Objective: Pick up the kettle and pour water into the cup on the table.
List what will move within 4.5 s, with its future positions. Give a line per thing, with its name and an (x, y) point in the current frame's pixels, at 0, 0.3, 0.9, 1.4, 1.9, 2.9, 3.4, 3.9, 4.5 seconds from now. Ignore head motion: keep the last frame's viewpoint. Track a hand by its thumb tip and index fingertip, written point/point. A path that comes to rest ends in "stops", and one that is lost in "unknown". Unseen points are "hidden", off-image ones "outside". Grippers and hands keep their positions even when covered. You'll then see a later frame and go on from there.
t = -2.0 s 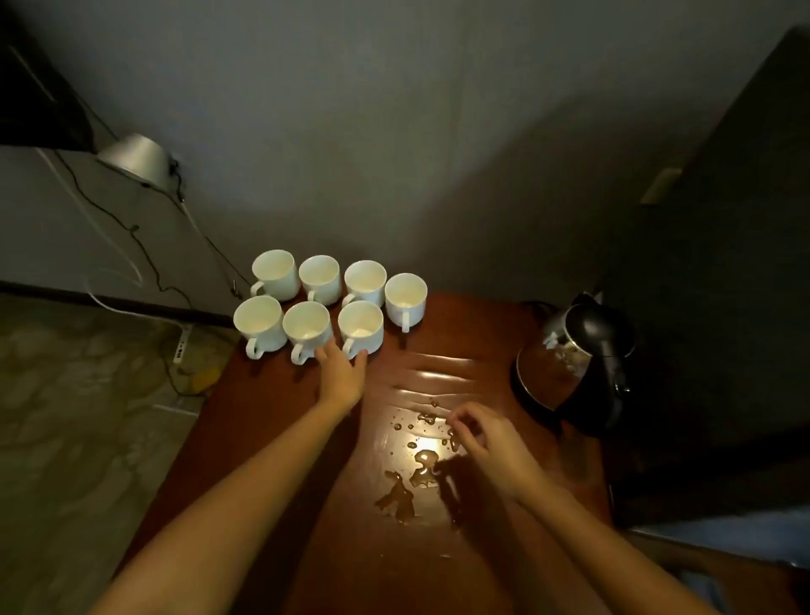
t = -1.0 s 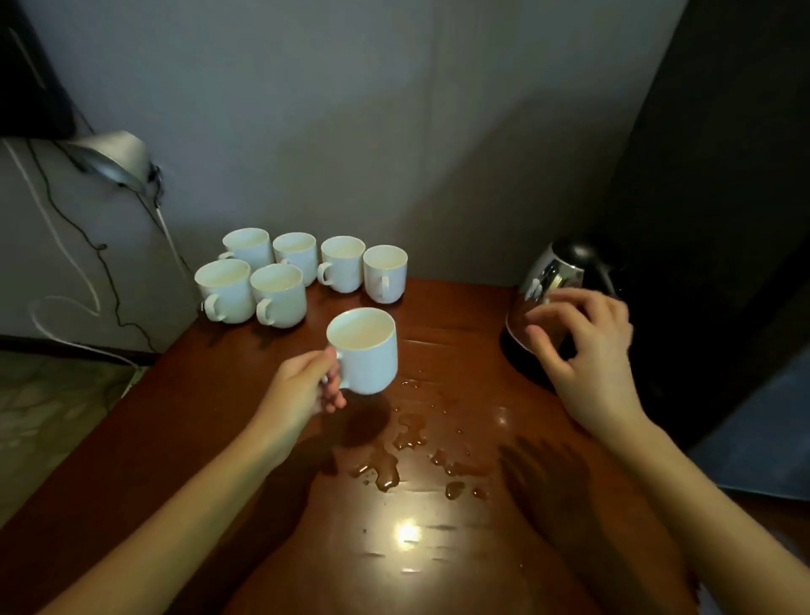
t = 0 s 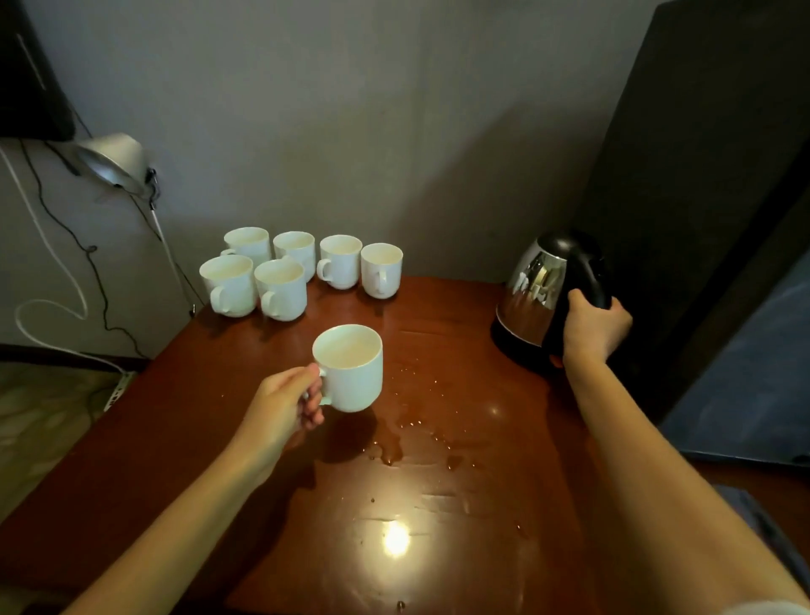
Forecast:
steel electric kettle: (548, 294) (560, 276) (545, 342) (492, 402) (456, 416) (450, 429) (451, 428) (448, 428) (445, 423)
white mug: (348, 368) (355, 366) (326, 405) (321, 410) stops
left hand: (316, 366)/(314, 398) (319, 362)/(318, 398) (280, 402)/(272, 438) (280, 405)/(272, 437) (280, 404)/(284, 438) (280, 402)/(277, 434) (279, 402)/(286, 427) stops
right hand: (577, 289)/(582, 292) (592, 276)/(600, 279) (643, 345)/(655, 327) (577, 402)/(576, 375) (522, 407)/(512, 387) (491, 397)/(484, 387) (492, 393)/(487, 389) (489, 393)/(481, 390) (481, 378)/(478, 379)

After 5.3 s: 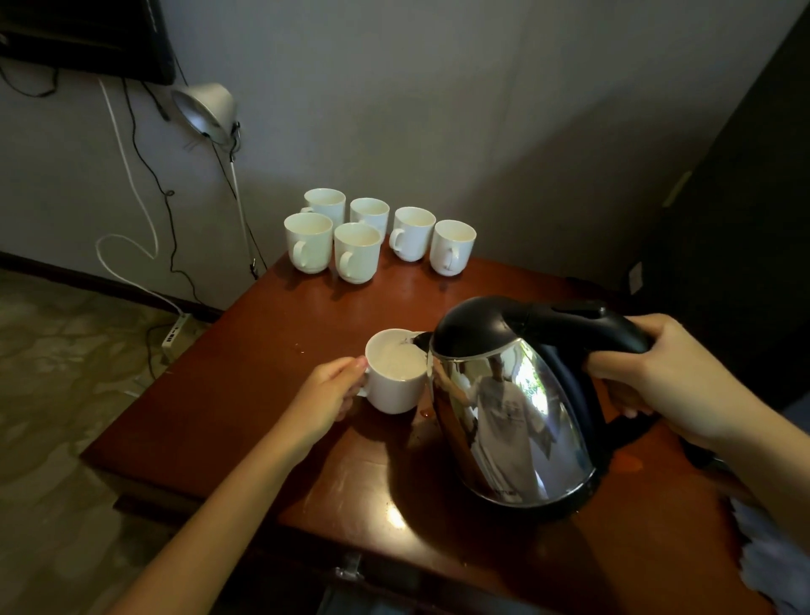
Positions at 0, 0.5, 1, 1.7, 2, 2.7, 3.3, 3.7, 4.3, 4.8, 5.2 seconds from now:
steel electric kettle: (516, 404) (518, 406) (516, 404) (515, 404) (515, 409) (542, 423) (553, 430) stops
white mug: (395, 370) (396, 371) (395, 370) (395, 370) (394, 371) (358, 341) (335, 294) (326, 294) stops
white mug: (357, 252) (357, 252) (357, 252) (357, 252) (357, 252) (357, 252) (357, 252) (357, 252) (357, 252) (362, 253) (383, 242)
left hand: (364, 357)/(371, 383) (364, 357)/(365, 384) (364, 357)/(367, 385) (364, 357)/(369, 385) (363, 357)/(365, 385) (322, 338)/(323, 360) (306, 291)/(312, 309) (296, 290)/(301, 310) (323, 255)/(306, 253) (350, 259)/(336, 256) (367, 235)/(355, 238)
right hand: (581, 365)/(585, 366) (583, 367)/(584, 367) (580, 365)/(581, 365) (575, 363)/(574, 361) (582, 372)/(576, 363) (631, 421)/(625, 409) (637, 431)/(635, 418) (640, 432)/(639, 419) (640, 434)/(635, 420) (636, 435)/(627, 417) (640, 438)/(631, 425)

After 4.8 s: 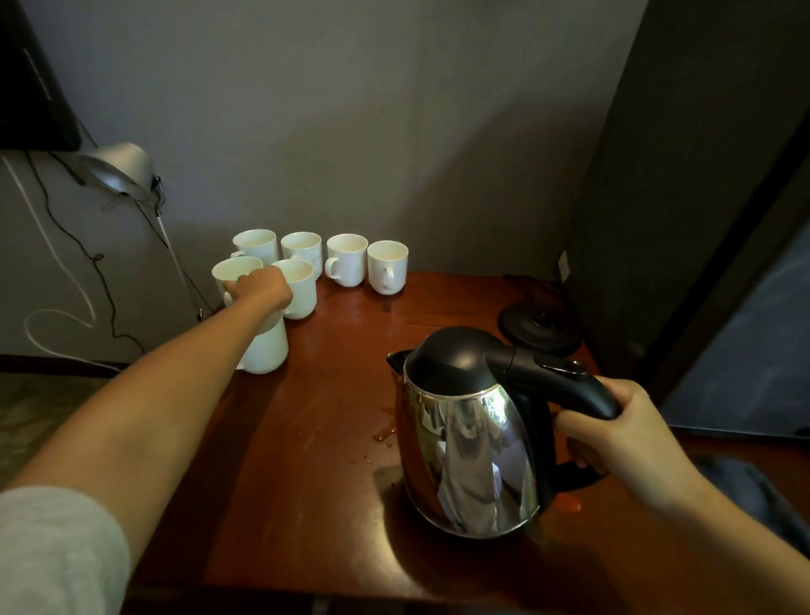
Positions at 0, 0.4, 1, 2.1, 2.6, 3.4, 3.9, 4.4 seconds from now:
steel electric kettle: (472, 431) (475, 432) (475, 440) (425, 424) (418, 423) stops
white mug: (296, 288) (313, 274) (299, 416) (295, 433) stops
left hand: (284, 296)/(270, 296) (295, 270)/(283, 276) (241, 421)/(257, 422) (249, 445)/(259, 445) (245, 448)/(257, 445) (246, 450)/(259, 461) (247, 448)/(255, 467) (249, 445)/(252, 469)
right hand: (551, 422)/(540, 407) (555, 424)/(545, 413) (554, 425)/(547, 417) (465, 374)/(463, 371) (453, 369)/(450, 365) (453, 370)/(452, 367) (446, 370)/(451, 365) (447, 368)/(449, 366)

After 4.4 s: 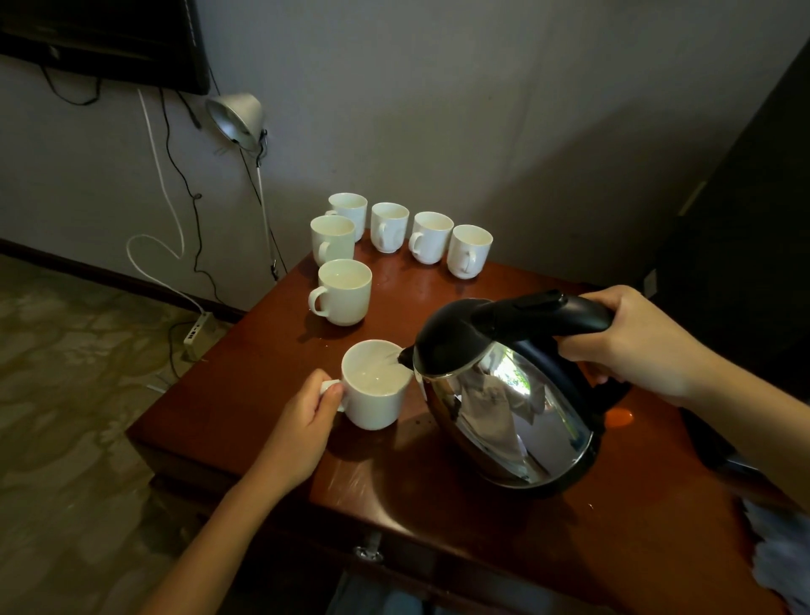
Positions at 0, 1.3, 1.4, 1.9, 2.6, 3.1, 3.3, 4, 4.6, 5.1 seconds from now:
steel electric kettle: (509, 393) (507, 394) (507, 394) (514, 396) (528, 403) (531, 405) (530, 405) (525, 400) (524, 396) (523, 403)
white mug: (375, 384) (375, 384) (375, 384) (376, 383) (335, 369) (299, 338) stops
white mug: (333, 238) (333, 238) (333, 238) (333, 238) (333, 238) (333, 238) (333, 238) (334, 237) (336, 238) (321, 206)
left hand: (341, 382)/(337, 404) (341, 382)/(334, 405) (341, 382)/(332, 406) (340, 380)/(335, 405) (287, 359)/(287, 385) (252, 332)/(261, 350) (253, 330)/(259, 352) (326, 234)/(309, 242) (320, 250)/(326, 250) (279, 208)/(268, 229)
right hand: (552, 350)/(556, 348) (549, 350)/(556, 349) (550, 349)/(554, 349) (567, 356)/(563, 347) (611, 391)/(604, 370) (611, 393)/(605, 377) (608, 393)/(601, 376) (600, 386)/(592, 369) (597, 381)/(593, 368) (600, 386)/(601, 382)

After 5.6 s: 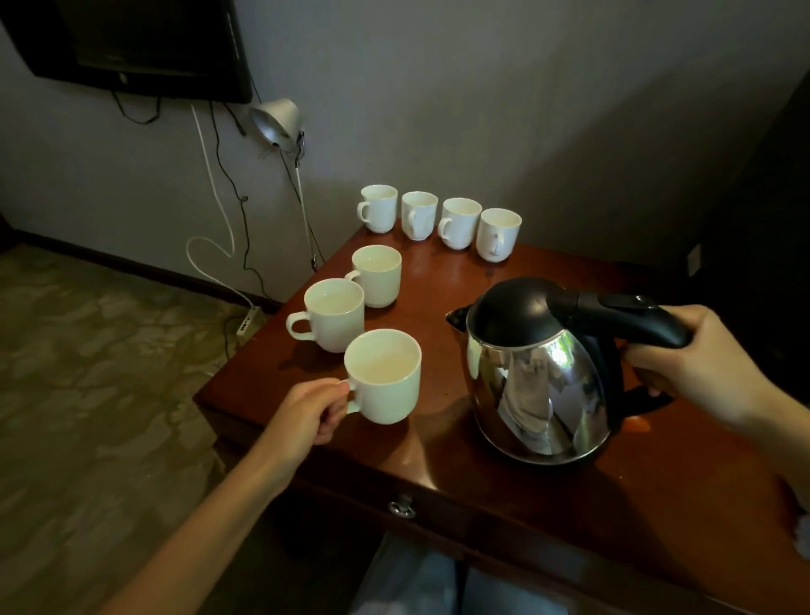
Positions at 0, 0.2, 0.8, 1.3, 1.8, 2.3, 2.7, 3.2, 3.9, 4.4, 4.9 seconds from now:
steel electric kettle: (542, 372) (532, 369) (509, 362) (496, 360) (491, 360) (490, 360) (493, 360) (491, 356) stops
white mug: (383, 375) (385, 370) (388, 377) (370, 379) stops
left hand: (343, 382)/(333, 413) (351, 376)/(339, 405) (360, 377)/(345, 408) (342, 378)/(327, 411) (339, 385)/(320, 416) stops
right hand: (619, 357)/(613, 347) (606, 347)/(602, 345) (565, 324)/(559, 318) (548, 317)/(540, 311) (545, 317)/(538, 313) (545, 318)/(538, 313) (547, 319)/(538, 310) (537, 312)/(523, 303) (534, 310)/(526, 302) (532, 307)/(525, 301) (528, 305)/(526, 301)

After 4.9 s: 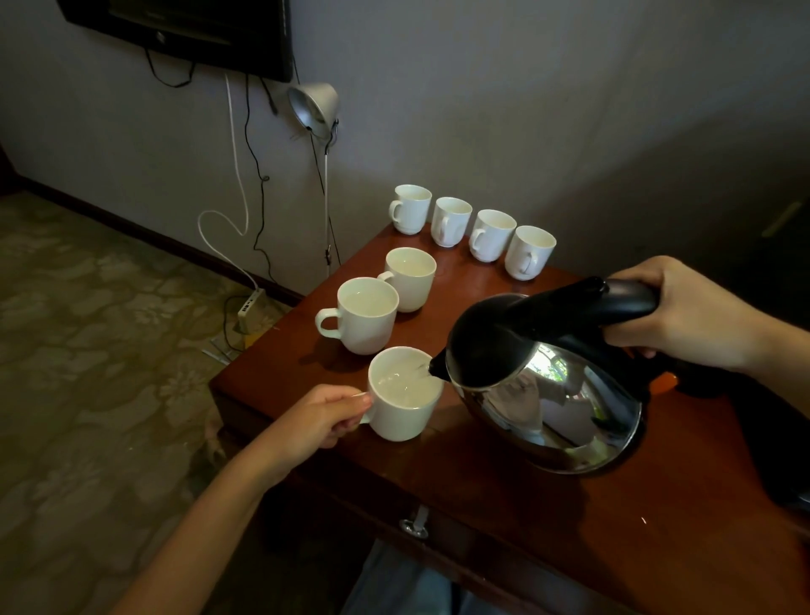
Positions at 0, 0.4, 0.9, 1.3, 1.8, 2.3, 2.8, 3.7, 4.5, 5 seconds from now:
steel electric kettle: (545, 382) (546, 382) (547, 385) (545, 393) (555, 391) (573, 408) (679, 398) (751, 392) (701, 402) (714, 417)
white mug: (404, 393) (404, 393) (404, 393) (403, 391) (373, 385) (348, 373) (349, 365) stops
white mug: (529, 252) (529, 252) (529, 252) (529, 252) (529, 252) (529, 252) (529, 252) (537, 249) (548, 271) (525, 364)
left hand: (373, 395)/(352, 421) (373, 395)/(352, 424) (372, 395)/(351, 423) (369, 390)/(351, 422) (331, 374)/(317, 404) (307, 355)/(309, 376) (493, 300)/(501, 303) (547, 255)/(536, 263) (530, 268)/(534, 285) (489, 360)/(488, 388)
right hand: (595, 340)/(594, 335) (597, 339)/(605, 336) (598, 345)/(597, 340) (600, 351)/(598, 345) (637, 373)/(631, 364) (667, 411)/(667, 386) (801, 411)/outside outside (807, 428)/outside outside

